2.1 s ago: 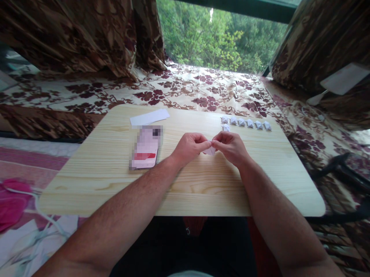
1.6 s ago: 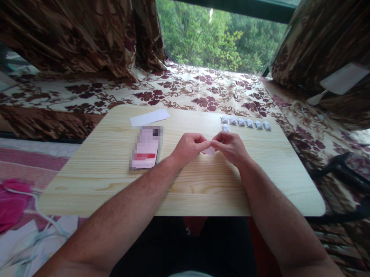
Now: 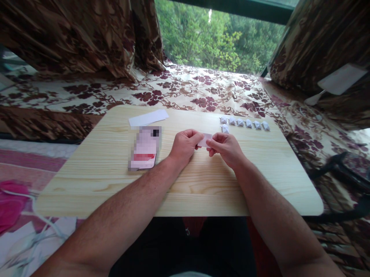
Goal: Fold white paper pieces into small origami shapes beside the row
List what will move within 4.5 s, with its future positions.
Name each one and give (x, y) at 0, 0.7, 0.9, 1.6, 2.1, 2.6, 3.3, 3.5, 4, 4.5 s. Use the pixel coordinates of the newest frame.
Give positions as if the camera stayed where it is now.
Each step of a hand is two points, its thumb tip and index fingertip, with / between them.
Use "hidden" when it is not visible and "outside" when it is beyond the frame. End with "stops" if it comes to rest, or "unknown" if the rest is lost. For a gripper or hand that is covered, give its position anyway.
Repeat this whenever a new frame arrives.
folded white paper piece: (205, 140) (206, 139) (207, 140) (209, 140) (209, 141) (209, 142) (208, 146) (207, 147) stops
right hand: (206, 141)/(212, 145) (208, 139)/(212, 144) (209, 138)/(213, 144) (212, 136)/(214, 143) (212, 136)/(214, 143) (213, 137)/(217, 142) (212, 137)/(214, 153) (210, 138)/(215, 153) (208, 141)/(215, 155) (209, 140)/(211, 155)

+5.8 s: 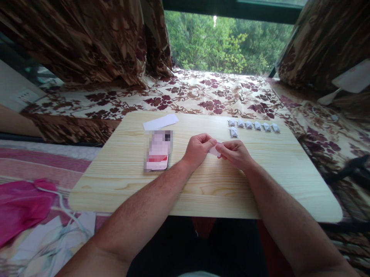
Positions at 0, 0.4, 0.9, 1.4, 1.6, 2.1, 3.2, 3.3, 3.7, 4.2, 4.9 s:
folded white paper piece: (214, 149) (215, 147) (213, 145) (212, 141) (213, 141) (216, 139) (211, 152) (210, 152) (210, 153) (210, 153) (211, 148)
left hand: (218, 140)/(214, 146) (216, 140)/(214, 145) (214, 138)/(212, 144) (210, 134)/(208, 140) (212, 134)/(210, 140) (218, 141)/(218, 134) (220, 145)/(215, 148) (220, 144)/(215, 148) (221, 143)/(215, 147) (222, 143)/(214, 148) (218, 137)/(213, 143)
right hand: (216, 146)/(220, 159) (215, 145)/(217, 158) (214, 146)/(214, 157) (214, 147)/(217, 159) (215, 146)/(218, 157) (217, 143)/(218, 155) (212, 153)/(218, 163) (212, 152)/(219, 163) (212, 153)/(218, 163) (211, 153)/(216, 162) (214, 149)/(216, 159)

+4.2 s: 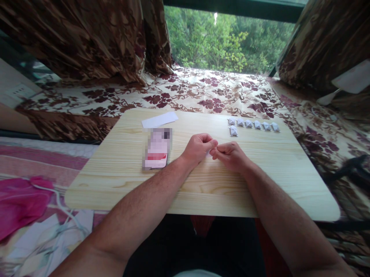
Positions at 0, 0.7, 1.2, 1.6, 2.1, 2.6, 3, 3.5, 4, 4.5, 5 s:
folded white paper piece: (209, 152) (211, 147) (217, 140) (219, 143) (222, 144) (219, 141) stops
left hand: (222, 141)/(214, 146) (217, 135)/(212, 141) (219, 140)/(213, 147) (223, 147)/(219, 151) (223, 149)/(218, 153) (216, 137)/(211, 142) (219, 137)/(213, 144) (216, 139)/(211, 146) (216, 139)/(210, 146) (213, 137)/(210, 142) (214, 140)/(214, 127)
right hand: (211, 152)/(215, 161) (214, 148)/(215, 157) (218, 144)/(224, 152) (224, 140)/(228, 150) (228, 143)/(232, 150) (223, 144)/(223, 152) (221, 141)/(220, 148) (218, 145)/(219, 129) (218, 147)/(222, 137) (222, 146)/(224, 135) (221, 146)/(221, 134)

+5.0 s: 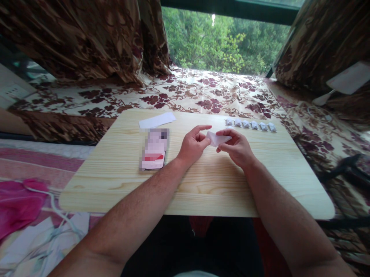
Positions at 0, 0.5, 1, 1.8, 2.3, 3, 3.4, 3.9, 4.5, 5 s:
folded white paper piece: (217, 139) (218, 139) (213, 143) (213, 143) (214, 140) (213, 142) (216, 142) (218, 142) (215, 143) (216, 147)
left hand: (211, 140)/(212, 128) (214, 139)/(213, 136) (212, 136)/(209, 141) (209, 136)/(207, 139) (210, 137)/(208, 135) (212, 136)/(210, 137) (215, 143)/(212, 142) (218, 144)/(213, 144) (216, 139)/(212, 143) (218, 144)/(213, 146)
right hand: (218, 146)/(218, 134) (218, 145)/(216, 133) (217, 142)/(215, 137) (215, 142)/(214, 138) (217, 142)/(216, 137) (219, 143)/(215, 139) (220, 139)/(217, 135) (220, 137)/(220, 141) (218, 141)/(222, 146) (222, 138)/(224, 141)

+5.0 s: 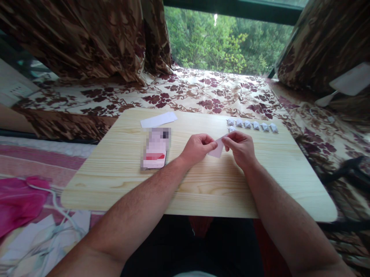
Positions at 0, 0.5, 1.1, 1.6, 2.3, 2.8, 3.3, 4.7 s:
folded white paper piece: (217, 147) (219, 148) (219, 144) (220, 142) (214, 137) (214, 136) (215, 136) (218, 139)
left hand: (219, 144)/(215, 146) (220, 146)/(215, 148) (220, 148)/(215, 147) (219, 147)/(216, 145) (213, 140)/(208, 131) (215, 139)/(209, 134) (216, 138)/(209, 134) (221, 144)/(218, 139)
right hand: (223, 138)/(225, 142) (226, 136)/(228, 140) (226, 134)/(228, 142) (228, 132)/(229, 139) (221, 138)/(224, 140) (218, 143)/(220, 145) (216, 143)/(219, 149) (216, 142)/(220, 135)

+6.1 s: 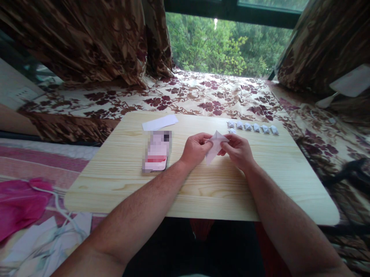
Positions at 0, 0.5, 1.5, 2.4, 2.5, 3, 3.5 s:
folded white paper piece: (214, 145) (214, 150) (212, 152) stops

